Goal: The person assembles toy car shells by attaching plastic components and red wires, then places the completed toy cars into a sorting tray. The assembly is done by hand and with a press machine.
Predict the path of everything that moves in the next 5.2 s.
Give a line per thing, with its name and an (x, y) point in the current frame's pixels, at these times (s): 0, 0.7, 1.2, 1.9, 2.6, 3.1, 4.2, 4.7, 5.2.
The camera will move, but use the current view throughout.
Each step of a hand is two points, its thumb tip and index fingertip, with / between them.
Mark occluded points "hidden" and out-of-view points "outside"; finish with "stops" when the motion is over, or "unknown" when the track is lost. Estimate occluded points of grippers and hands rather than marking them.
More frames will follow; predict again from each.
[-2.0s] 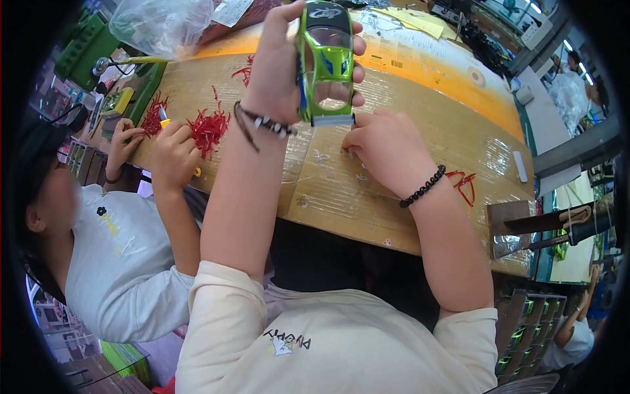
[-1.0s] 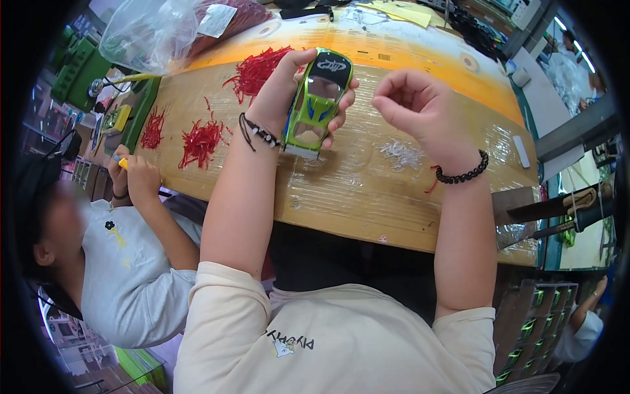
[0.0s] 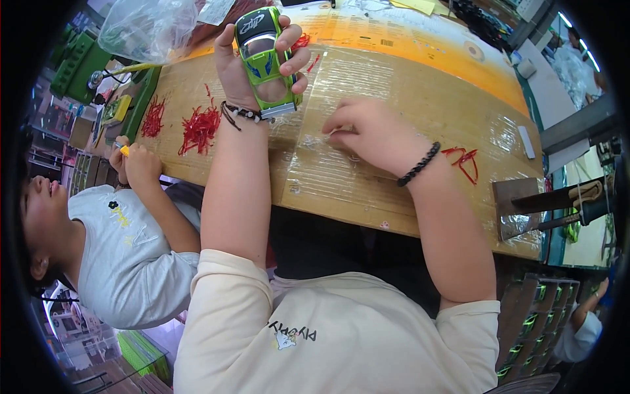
green toy car shell: (266, 61) (266, 62) (268, 61) (337, 101) (340, 105) (340, 104) (341, 103) stops
small clear plastic part: hidden hidden hidden (407, 84) (394, 74) (399, 59) (382, 69) (382, 66) hidden
left hand: (221, 29)/(286, 20) (227, 28)/(288, 22) (226, 28)/(288, 22) (335, 48)/(379, 96) (340, 50)/(382, 102) (338, 50)/(383, 102) (340, 62)/(379, 97) (342, 59)/(380, 92) (330, 50)/(382, 80)
right hand: (335, 141)/(334, 136) (403, 129)/(401, 120) (411, 144)/(411, 140) (409, 90)/(409, 86) (402, 81)/(399, 72) (408, 68)/(402, 55) (392, 76)/(383, 66) (390, 74)/(386, 66) (391, 89)/(380, 65)

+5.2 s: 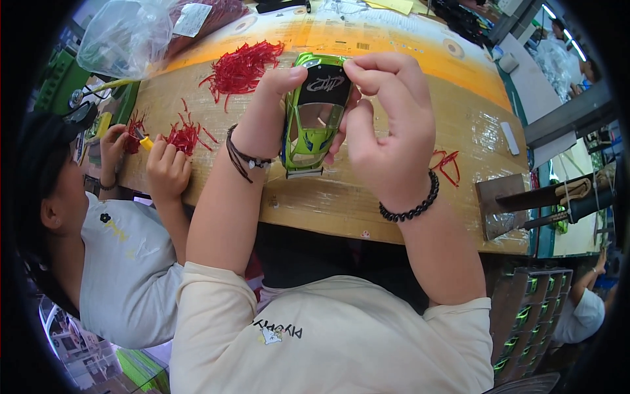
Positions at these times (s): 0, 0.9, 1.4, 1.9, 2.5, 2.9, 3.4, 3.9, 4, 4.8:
green toy car shell: (315, 113) (321, 101) (326, 82) (450, 271) (490, 263) (504, 261) stops
left hand: (299, 65)/(356, 90) (301, 86)/(349, 59) (292, 88)/(343, 59) (432, 296)/(465, 242) (482, 265)/(489, 222) (502, 260)/(502, 217) (512, 255)/(502, 218) (512, 249)/(499, 217) (510, 248)/(497, 217) (505, 261)/(496, 212)
right hand: (364, 100)/(351, 77) (314, 138)/(307, 68) (325, 147)/(311, 80) (418, 300)/(463, 286) (510, 273)/(506, 235) (524, 269)/(518, 232) (527, 266)/(518, 234) (523, 261)/(517, 234) (523, 261)/(516, 234) (524, 259)/(509, 224)

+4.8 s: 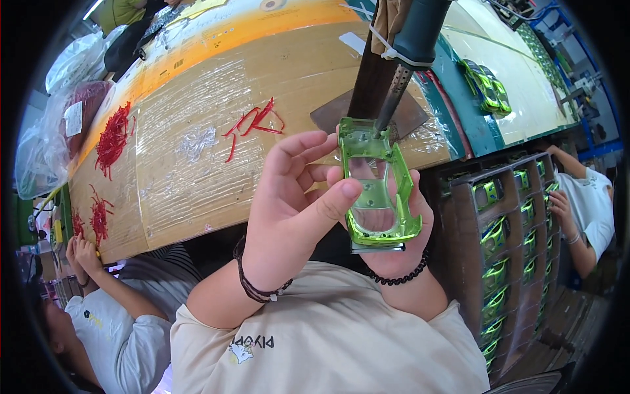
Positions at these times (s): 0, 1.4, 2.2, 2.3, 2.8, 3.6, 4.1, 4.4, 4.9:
green toy car shell: (376, 184) (559, 318) (535, 303) (535, 309) stops
green toy car shell: hidden hidden (526, 264) (526, 264) (526, 260) (526, 262) (530, 269) (553, 265) (389, 288)
left hand: (354, 188)/(322, 133) (396, 345)/(436, 322) outside (371, 393)/outside (343, 341)/(389, 348) (349, 316)/(378, 331) (342, 319)/(373, 336) (349, 318)/(379, 334) (365, 327)/(408, 252)
right hand: (417, 167)/(369, 135) (517, 290)/(556, 285) (525, 289)/(528, 285) (532, 288)/(533, 285) (528, 253)/(534, 260) (527, 259)/(530, 266) (535, 264)/(534, 271) (555, 273)/(559, 264) (397, 325)/(421, 262)

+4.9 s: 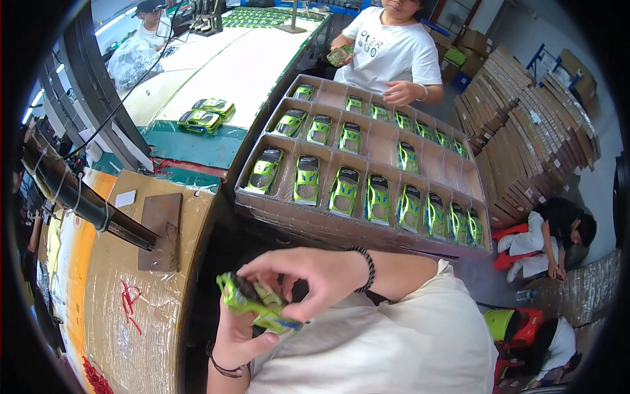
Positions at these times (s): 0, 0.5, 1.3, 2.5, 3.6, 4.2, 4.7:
green toy car shell: (258, 303) (249, 304) (247, 307) (292, 230) stops
left hand: (276, 338)/(244, 273) (281, 327)/(256, 284) (281, 330)/(249, 283) (302, 248)/(288, 218) (296, 248)/(282, 221) stops
right hand: (289, 315)/(243, 273) (279, 324)/(237, 281) (281, 324)/(239, 287) (407, 152)/(415, 150) (419, 162)/(409, 159) (405, 150)/(408, 136) (401, 156)/(407, 139)

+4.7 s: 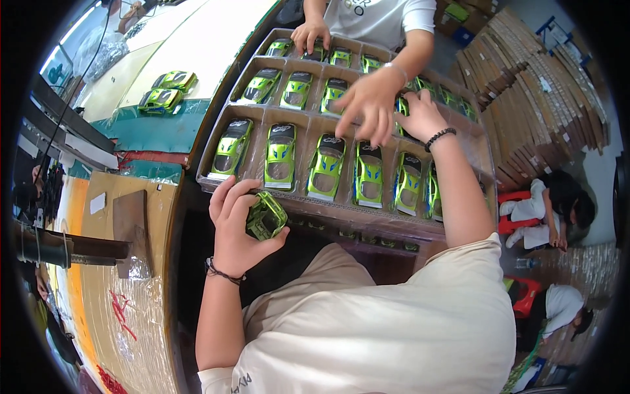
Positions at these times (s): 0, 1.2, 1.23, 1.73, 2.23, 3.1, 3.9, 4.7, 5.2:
green toy car shell: (265, 216) (272, 213) (272, 213) (273, 214) (272, 215) (272, 217) (266, 210) (247, 203) (248, 203)
green toy car shell: (326, 168) (320, 157) (321, 159) (321, 161) (307, 156) (323, 181) (318, 171) (318, 181) (318, 181)
green toy car shell: (280, 157) (280, 157) (280, 157) (280, 157) (280, 157) (280, 157) (280, 157) (275, 160) (273, 142)
right hand: (398, 115)/(406, 96) (349, 159)/(334, 146) (347, 160)/(333, 146) (331, 172)/(328, 117) (336, 156)/(304, 137) (340, 176)/(322, 160) (315, 162)/(301, 147) (306, 153)/(281, 148) (284, 130)/(292, 125)

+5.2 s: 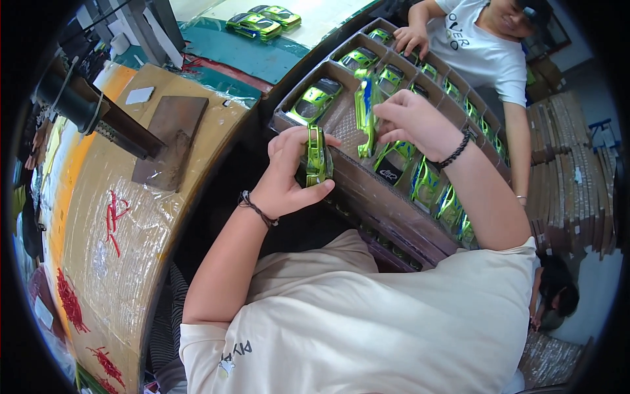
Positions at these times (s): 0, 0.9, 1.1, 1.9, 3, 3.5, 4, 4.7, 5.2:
green toy car shell: (316, 157) (317, 156) (319, 155) (303, 157) (314, 160) (312, 159) (310, 159) (302, 158) (307, 155)
green toy car shell: (366, 112) (365, 130) (365, 136) (348, 139) (362, 132) stops
green toy car shell: (314, 101) (314, 101) (314, 101) (314, 101) (324, 72) (314, 82) (317, 99) stops
left hand: (327, 185)/(322, 134) (327, 183)/(323, 139) (327, 183)/(324, 139) (314, 187)/(311, 142) (323, 186)/(319, 141) (319, 187)/(317, 141) (318, 187)/(315, 137) (313, 181)/(312, 137) (316, 173)/(316, 137)
right hand: (376, 107)/(381, 107) (361, 124)/(359, 105) (362, 121)/(358, 103) (357, 131)/(340, 124) (323, 68)/(338, 79) (313, 86)/(326, 43) (314, 84)/(327, 66) (492, 162)/(502, 137) (524, 238)/(520, 234)

